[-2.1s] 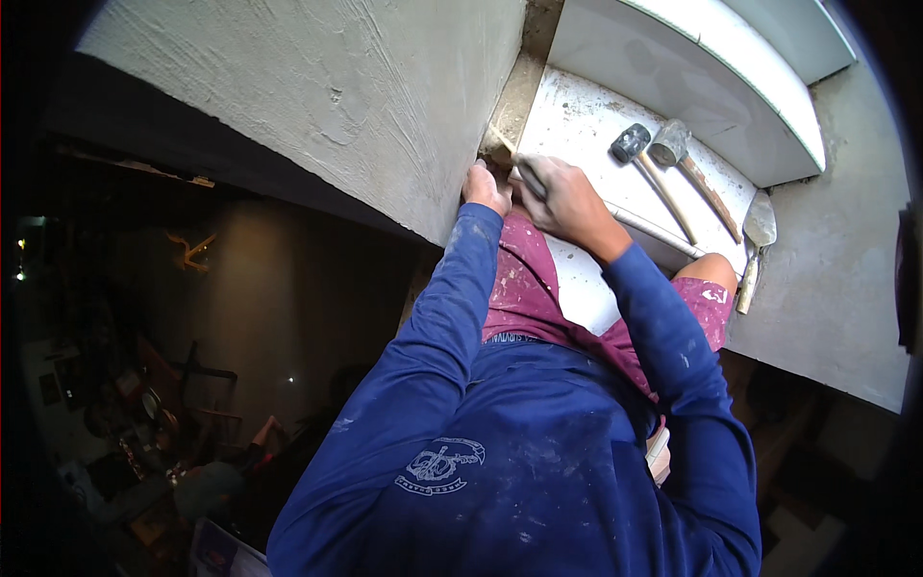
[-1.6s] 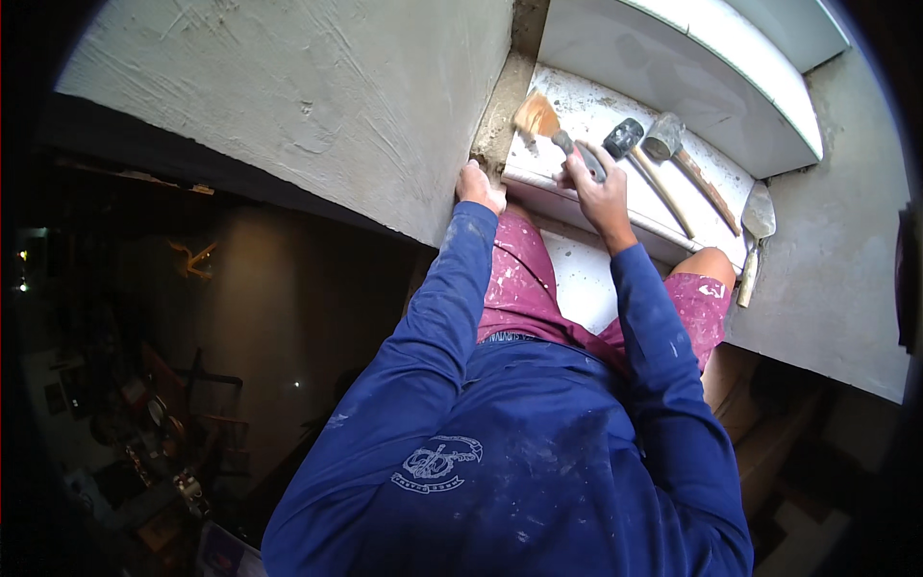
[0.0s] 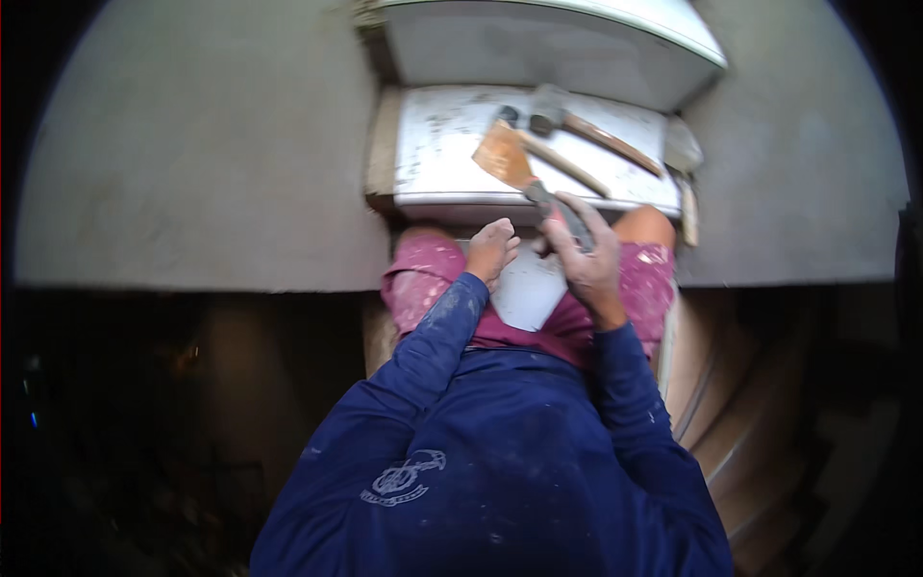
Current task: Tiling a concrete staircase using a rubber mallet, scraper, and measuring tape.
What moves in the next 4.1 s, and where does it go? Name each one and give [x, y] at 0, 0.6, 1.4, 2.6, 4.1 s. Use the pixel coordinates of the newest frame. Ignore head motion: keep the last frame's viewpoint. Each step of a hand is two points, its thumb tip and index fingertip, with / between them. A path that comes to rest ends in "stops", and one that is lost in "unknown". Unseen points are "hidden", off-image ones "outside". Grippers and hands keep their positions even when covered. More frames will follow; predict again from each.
rusty scraper with grey handle: [531, 185] [394, 187] [468, 219] [496, 233] [647, 313]
cement trowel with wooden handle: [685, 176] [685, 176] [672, 168] [704, 332] [731, 326]
left hand: [503, 227]/[500, 212] [360, 192]/[372, 183] [483, 209]/[487, 209] [509, 231]/[509, 230] [574, 196]/[573, 180]
right hand: [551, 222]/[552, 198] [400, 225]/[389, 196] [669, 207]/[683, 191] [687, 336]/[698, 337] [648, 329]/[650, 318]

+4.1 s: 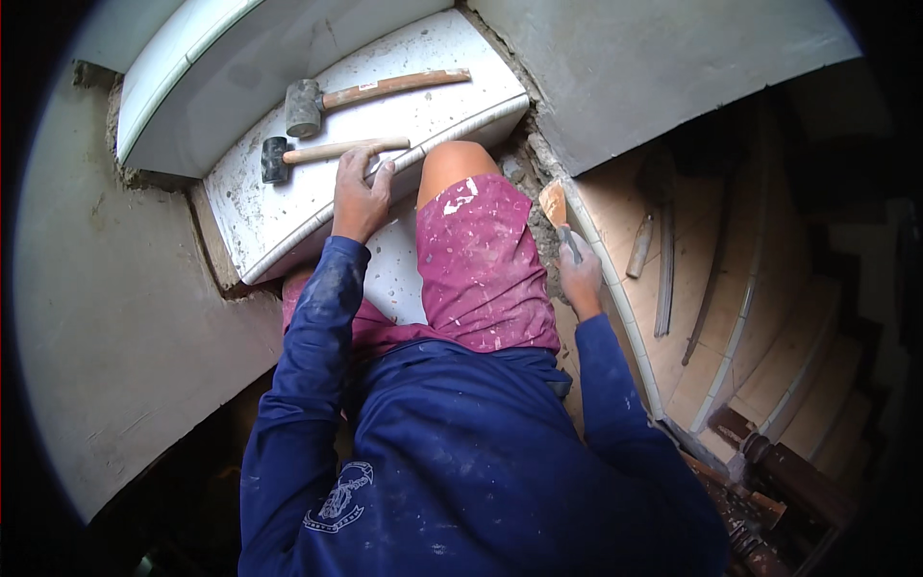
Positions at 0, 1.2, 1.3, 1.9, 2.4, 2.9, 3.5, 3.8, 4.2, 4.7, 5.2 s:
rusty scraper with grey handle: [562, 226] [578, 183] [575, 157] [545, 92] [495, 37] [492, 34] outside outside outside outside outside
left hand: [386, 164]/[378, 147] [409, 166]/[401, 150] [394, 168]/[384, 154] [372, 189]/[349, 163] stops
right hand: [569, 244]/[570, 229] [580, 209]/[586, 186] [578, 187]/[587, 157] [541, 122]/[553, 97] [495, 69]/[506, 42] [483, 51]/[495, 27] outside outside outside outside [491, 9]/outside

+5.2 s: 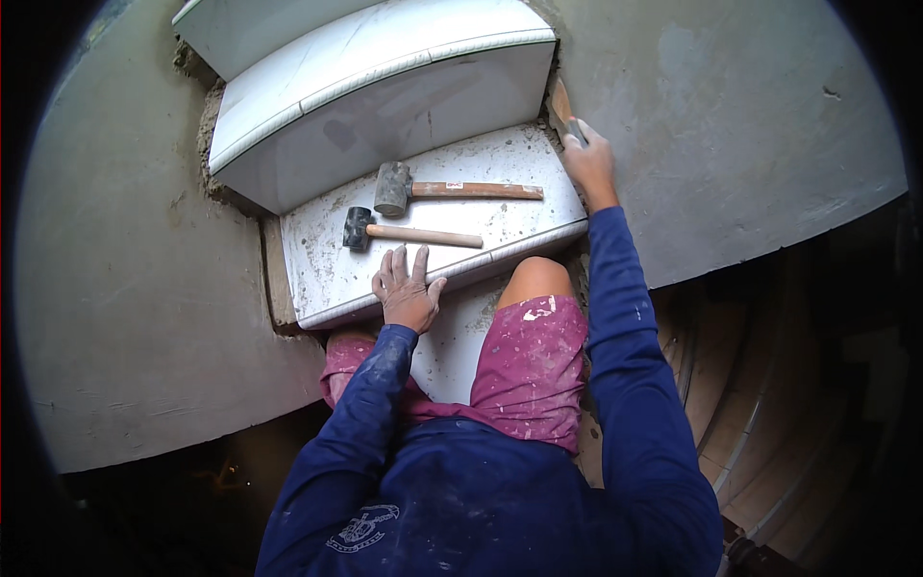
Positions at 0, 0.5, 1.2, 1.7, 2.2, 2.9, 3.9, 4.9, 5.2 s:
rusty scraper with grey handle: [570, 118] [555, 136] [559, 154] [570, 157] [604, 225] [583, 218] [576, 41] [538, 1] [530, 8]
black rubber mallet with pale handle: [410, 234] [410, 234] [410, 234] [410, 234] [410, 234] [410, 234] [407, 237] [388, 236] [388, 236]
right hand: [571, 139]/[579, 121] [554, 153]/[563, 138] [565, 178]/[574, 159] [571, 184]/[580, 164] [599, 239]/[608, 219] [600, 247]/[590, 219] [587, 63]/[590, 44] [544, 8]/[552, 5] [539, 3]/[538, 3]

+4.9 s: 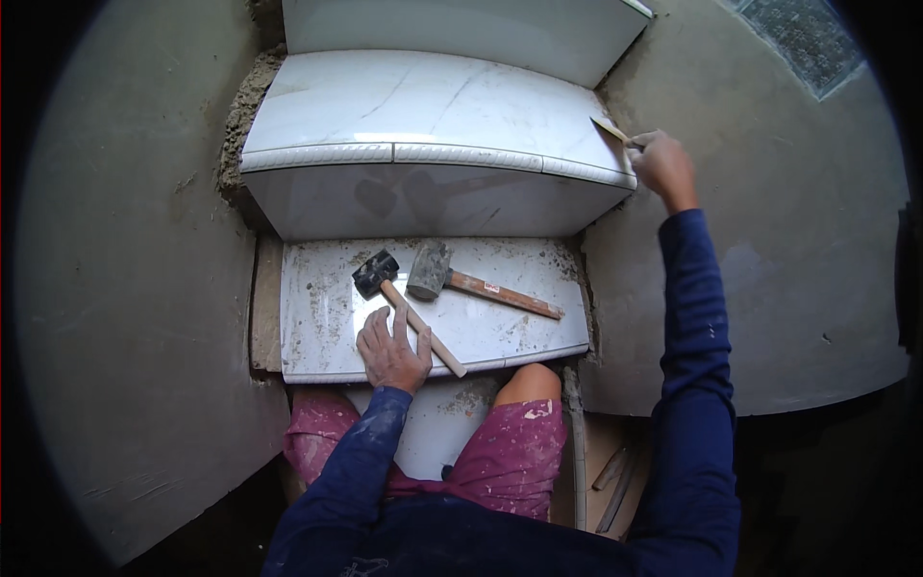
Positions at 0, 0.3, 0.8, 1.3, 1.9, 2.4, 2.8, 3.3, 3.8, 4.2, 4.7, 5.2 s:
rusty scraper with grey handle: [623, 137] [616, 142] [607, 122] [599, 103] [627, 44] [617, 66] [638, 125] [663, 121] [572, 126] [377, 256] [254, 83] [263, 68]
right hand: [628, 147]/[631, 144] [628, 144]/[624, 139] [618, 136]/[617, 126] [607, 110]/[607, 103] [635, 43]/[643, 38] [624, 67]/[632, 65] [649, 118]/[660, 119] [673, 102]/[681, 107] [598, 135]/[599, 122] [394, 289]/[391, 251] [254, 90]/[267, 93] [266, 55]/[280, 68]

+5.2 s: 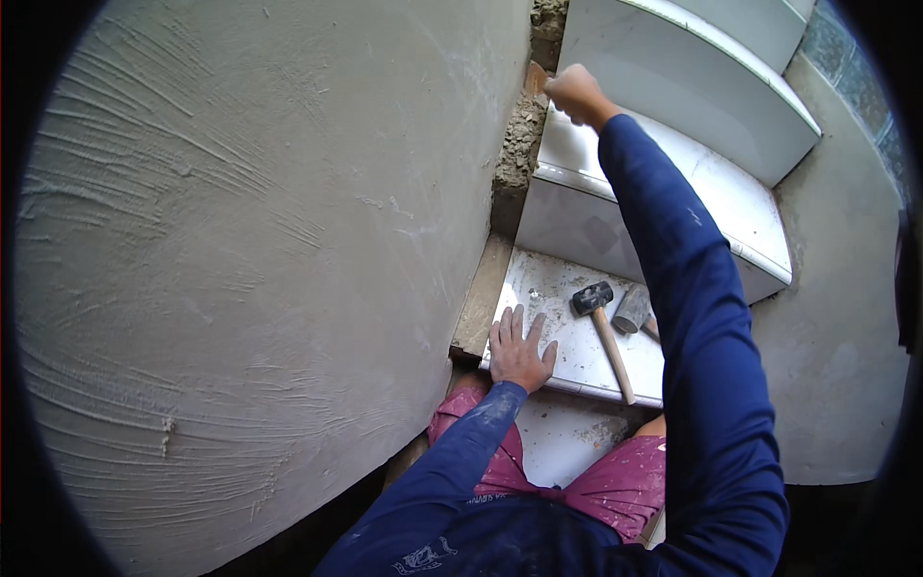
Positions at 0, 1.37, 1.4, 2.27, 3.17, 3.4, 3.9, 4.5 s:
rusty scraper with grey handle: [542, 84] [646, 446] [647, 446] [648, 442] [643, 438] stops
left hand: [553, 343]/[539, 312] [508, 134]/[499, 144] [513, 134]/[501, 145] [506, 146]/[506, 157] [544, 408]/[542, 400] [509, 456]/[511, 445] [512, 460]/[509, 454] [513, 465]/[507, 455]
right hand: [548, 74]/[558, 91] [635, 467]/[647, 453] [637, 467]/[648, 454] [641, 463]/[648, 453] [637, 458]/[645, 449] stops

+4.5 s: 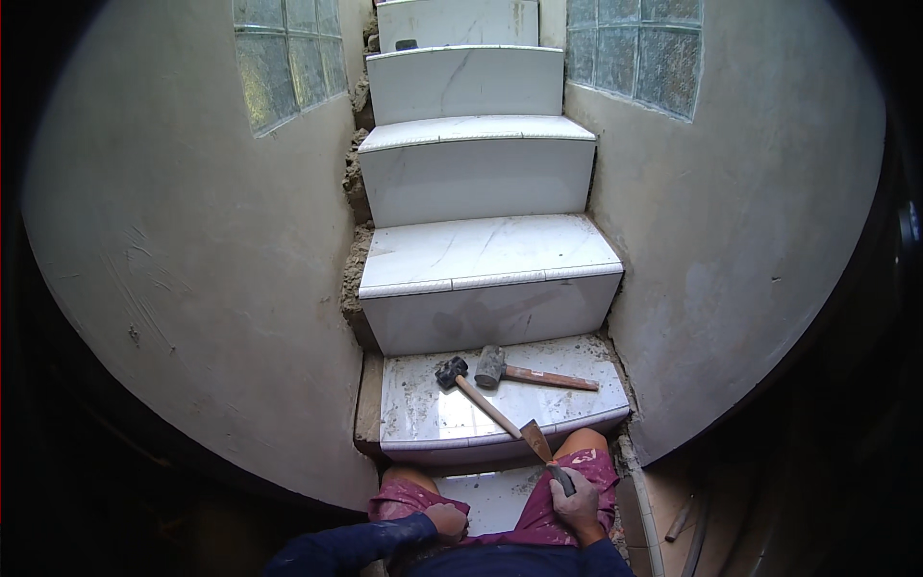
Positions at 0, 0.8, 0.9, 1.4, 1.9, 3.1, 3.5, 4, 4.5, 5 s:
rusty scraper with grey handle: [549, 463] [548, 458] [550, 458] [547, 462] [539, 467] [399, 499] [402, 496] [408, 496] [423, 490] [411, 497]
black rubber mallet with pale handle: [480, 400] [480, 400] [480, 400] [480, 400] [480, 400] [501, 363] [508, 365] [542, 408] [696, 513] [668, 489]
grey mallet with brown handle: [535, 376] [535, 376] [535, 376] [535, 376] [535, 376] [535, 376] [535, 381] [538, 413] [685, 513] [672, 476]
left hand: [460, 533]/[454, 527] [464, 536]/[461, 533] [469, 516]/[468, 512] [458, 440]/[442, 411] [482, 476]/[480, 465] [412, 488]/[419, 493] [409, 486]/[417, 491] [414, 486]/[423, 491] [432, 489]/[436, 493] [423, 492]/[426, 494]
right hand: [555, 481]/[562, 471] [553, 478]/[559, 468] [554, 477]/[560, 466] [554, 480]/[558, 469] [547, 488]/[550, 473] [532, 378]/[523, 361] [529, 380]/[526, 370] [548, 429]/[547, 416] [700, 491]/[707, 491] [696, 447]/[717, 443]

